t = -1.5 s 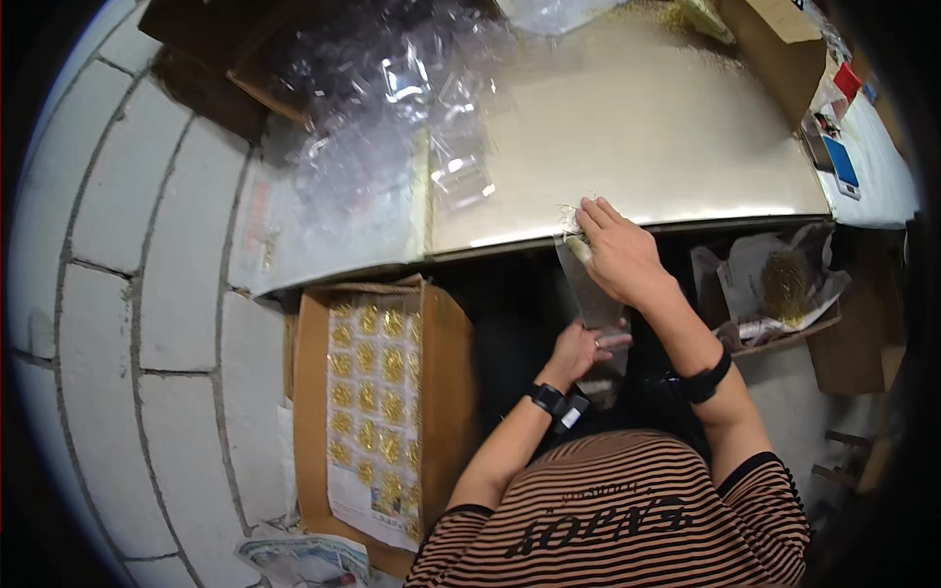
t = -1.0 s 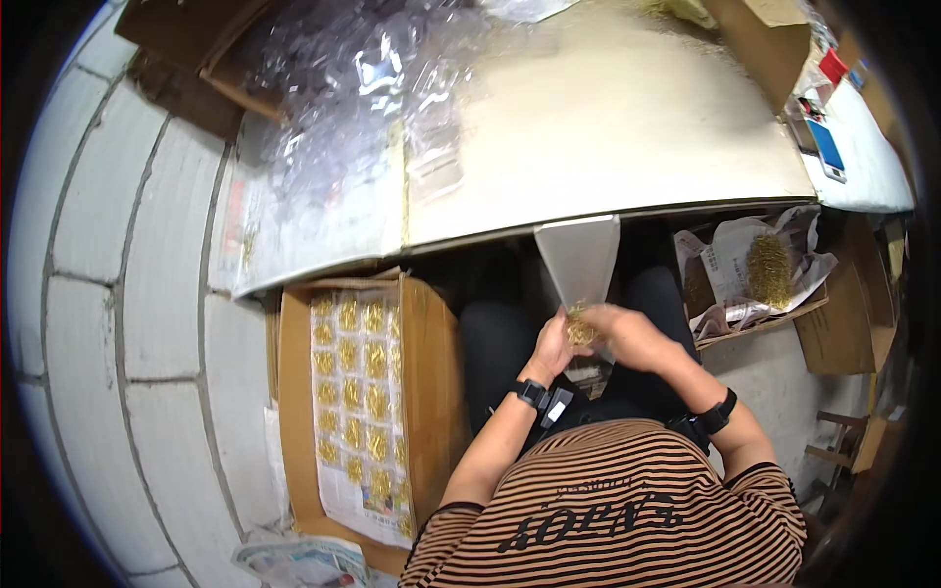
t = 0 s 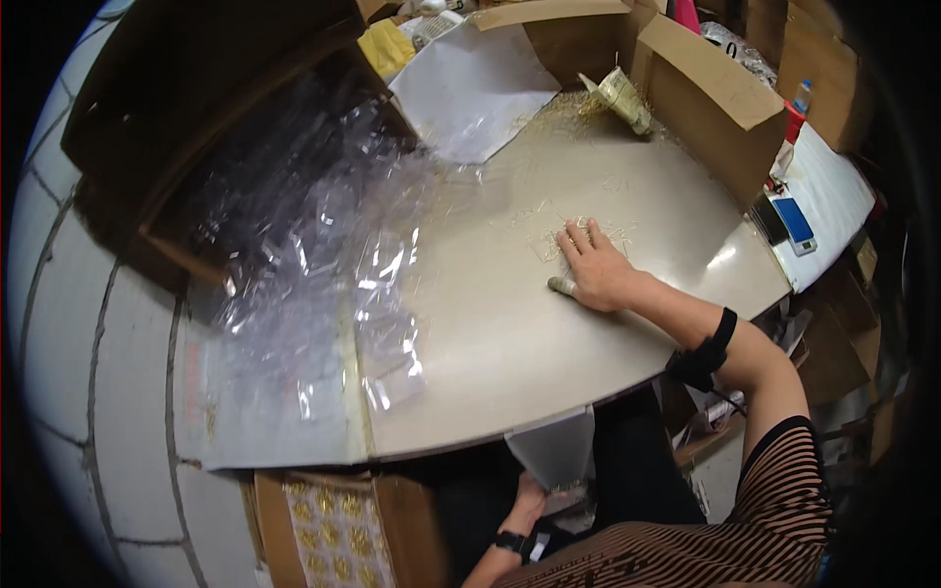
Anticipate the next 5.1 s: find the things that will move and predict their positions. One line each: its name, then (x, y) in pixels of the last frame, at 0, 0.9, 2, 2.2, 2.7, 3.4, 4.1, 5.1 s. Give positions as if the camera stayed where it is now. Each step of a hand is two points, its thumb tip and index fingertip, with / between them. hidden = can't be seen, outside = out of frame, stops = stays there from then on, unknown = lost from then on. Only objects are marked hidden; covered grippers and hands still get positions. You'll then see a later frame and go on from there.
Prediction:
clear plastic box of gold paper clips: (563, 498) (563, 484) (572, 512) (572, 513) (566, 504) (562, 505) (568, 503) (585, 491)
left hand: (551, 464)/(555, 455) (548, 461)/(564, 455) (550, 482)/(574, 480) (559, 480)/(570, 472) (554, 483)/(557, 469) (525, 479)/(551, 468) (542, 486)/(560, 477) (563, 477)/(558, 454)
right hand: (557, 278)/(570, 232) (573, 473)/(553, 451) (600, 514)/(577, 490) (588, 516)/(577, 486) (594, 513)/(580, 493) (576, 517)/(559, 498) (596, 476)/(597, 480) (596, 475)/(596, 467)

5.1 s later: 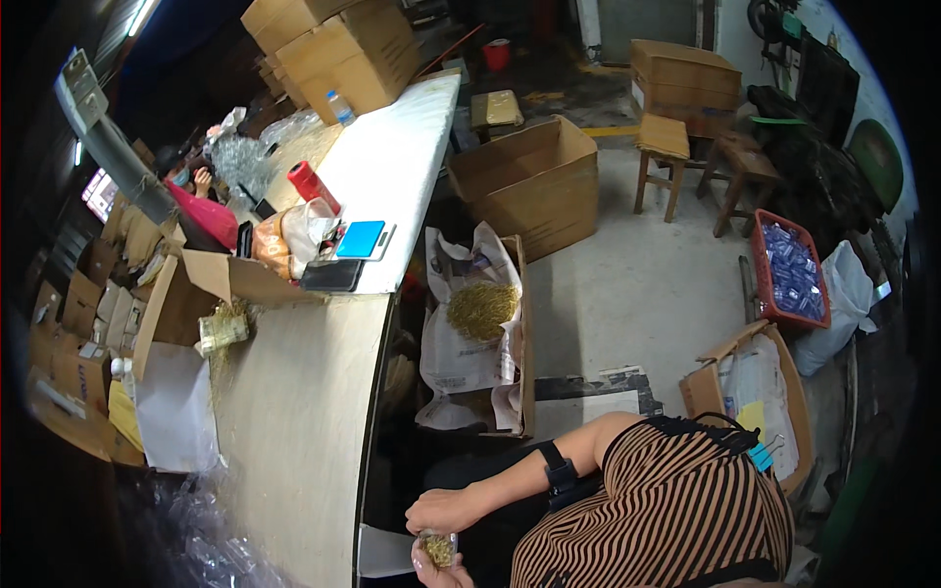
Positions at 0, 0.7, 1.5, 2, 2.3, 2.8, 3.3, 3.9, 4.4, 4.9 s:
clear plastic box of gold paper clips: (437, 548) (437, 572) outside outside outside outside outside hidden hidden hidden
left hand: (426, 552)/(420, 540) (415, 584)/(423, 564) outside/(420, 581) outside outside outside outside outside (331, 558)/(307, 552) (309, 506)/(314, 497)
right hand: (428, 536)/(425, 532) (431, 538)/(428, 538) (422, 566)/(424, 563) outside (426, 577)/(431, 579) (453, 575)/(458, 574) (490, 544)/(484, 543) (503, 491)/(493, 485) (510, 446)/(517, 441) (700, 456)/(704, 453)

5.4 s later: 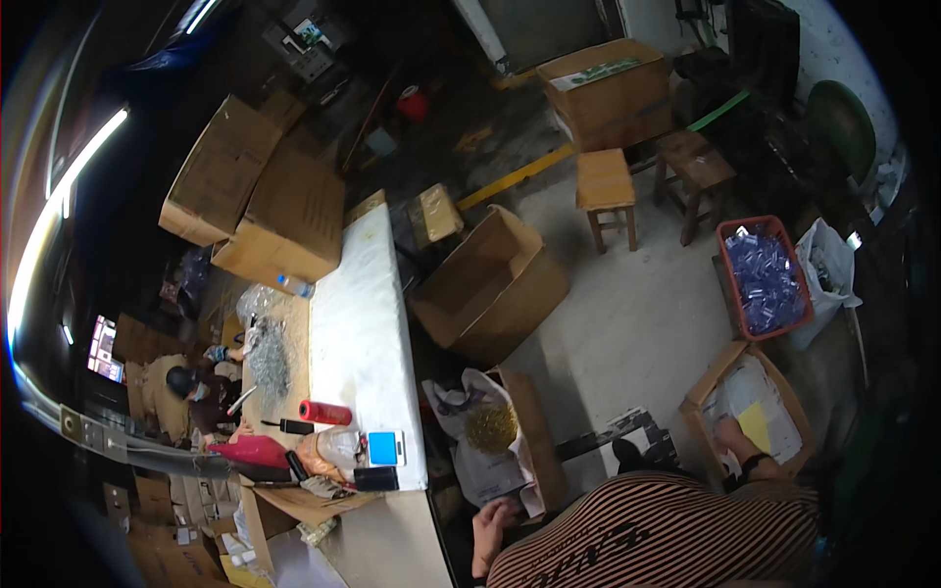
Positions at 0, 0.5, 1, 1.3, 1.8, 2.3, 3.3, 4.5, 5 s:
small plastic box of green paper clips: hidden hidden hidden hidden hidden (698, 199) (686, 158) stops
left hand: (502, 506)/(506, 501) (525, 398)/(530, 399) (511, 279)/(516, 285) (532, 249)/(536, 256) (588, 156)/(591, 163) (650, 112)/(651, 118) (687, 136)/(695, 151) (689, 142)/(694, 151) (692, 145)/(694, 157)
right hand: (715, 435)/(719, 435) (718, 448)/(728, 444) (706, 367)/(705, 366) (724, 366)/(725, 368) (730, 234)/(729, 235) (700, 195)/(705, 198) (691, 157)/(697, 157) (695, 141)/(697, 141) (690, 145)/(692, 141)

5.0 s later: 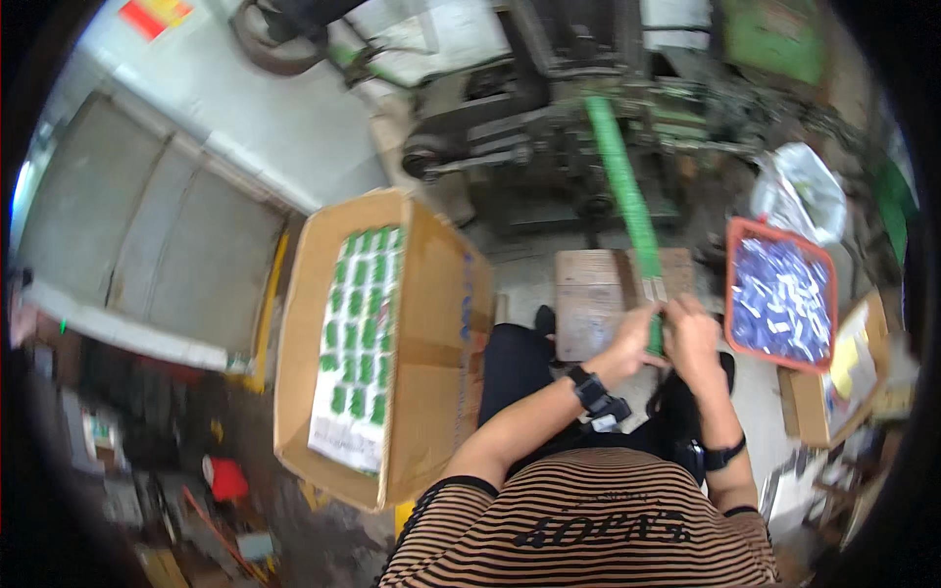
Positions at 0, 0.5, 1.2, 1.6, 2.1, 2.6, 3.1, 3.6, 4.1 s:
small plastic box of green paper clips: (656, 338) (372, 384) (331, 386) stops
left hand: (654, 302)/(666, 313) (355, 359)/(371, 361) (322, 378)/(323, 375) (314, 395)/(314, 384) (341, 419)/(345, 422) (349, 414)/(356, 419) (336, 424)/(340, 433) (414, 495)/(437, 479) (534, 382)/(537, 385)
right hand: (677, 325)/(669, 309) (719, 330)/(713, 316) (680, 353)/(674, 341) (682, 353)/(674, 343) (713, 361)/(709, 357) (697, 372)/(691, 370) (704, 377)/(700, 376) (731, 349)/(725, 351) (780, 376)/(783, 374)

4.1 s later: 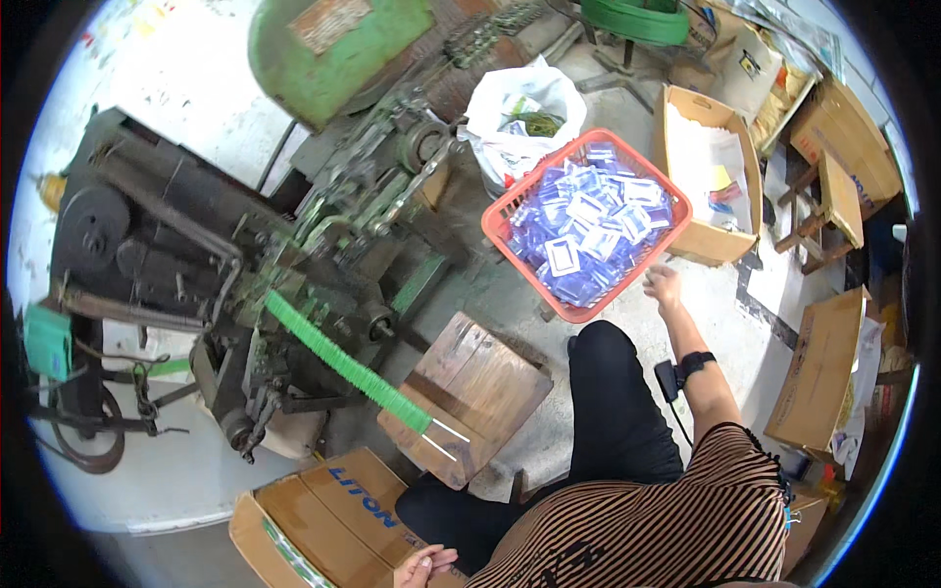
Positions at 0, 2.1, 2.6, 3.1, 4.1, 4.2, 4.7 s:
small plastic box of green paper clips: hidden (480, 446) (476, 411) (463, 412) (403, 568) outside outside
left hand: (428, 560)/(441, 549) (450, 455)/(466, 435) (431, 423)/(460, 401) (431, 415)/(448, 394) (366, 569)/(383, 562) outside outside
right hand: (648, 272)/(649, 265) (485, 447)/(494, 452) (432, 383)/(410, 382) (443, 406)/(435, 403) (541, 360)/(531, 355) (533, 369)/(524, 366) (529, 382)/(516, 380)

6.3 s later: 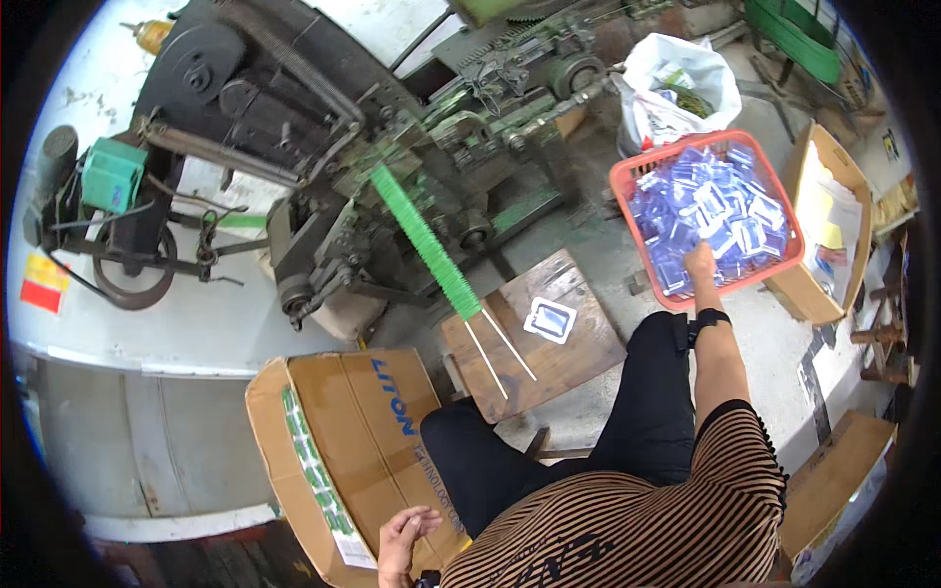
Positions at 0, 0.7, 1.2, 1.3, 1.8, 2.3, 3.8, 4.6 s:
bunch of blue-labelled plastic boxes: hidden (690, 271) (606, 294) (584, 302) (554, 311) hidden (551, 319) (541, 311)
blue-labelled plastic box: (550, 319) (550, 319) (550, 319) (550, 319) (550, 319) (550, 319) (508, 367) (485, 353)
left hand: (419, 517)/(427, 510) (442, 498)/(454, 494) (462, 487)/(475, 481) (462, 491)/(474, 485) (464, 494)/(475, 488) (465, 490)/(476, 485) (503, 361)/(500, 357) (487, 363)/(485, 358)
right hand: (687, 254)/(694, 251) (692, 254)/(689, 245) (611, 282)/(602, 282) (588, 296)/(581, 290) (563, 290)/(561, 290) (538, 325)/(541, 303) (571, 311)/(567, 299) (562, 317)/(557, 295)

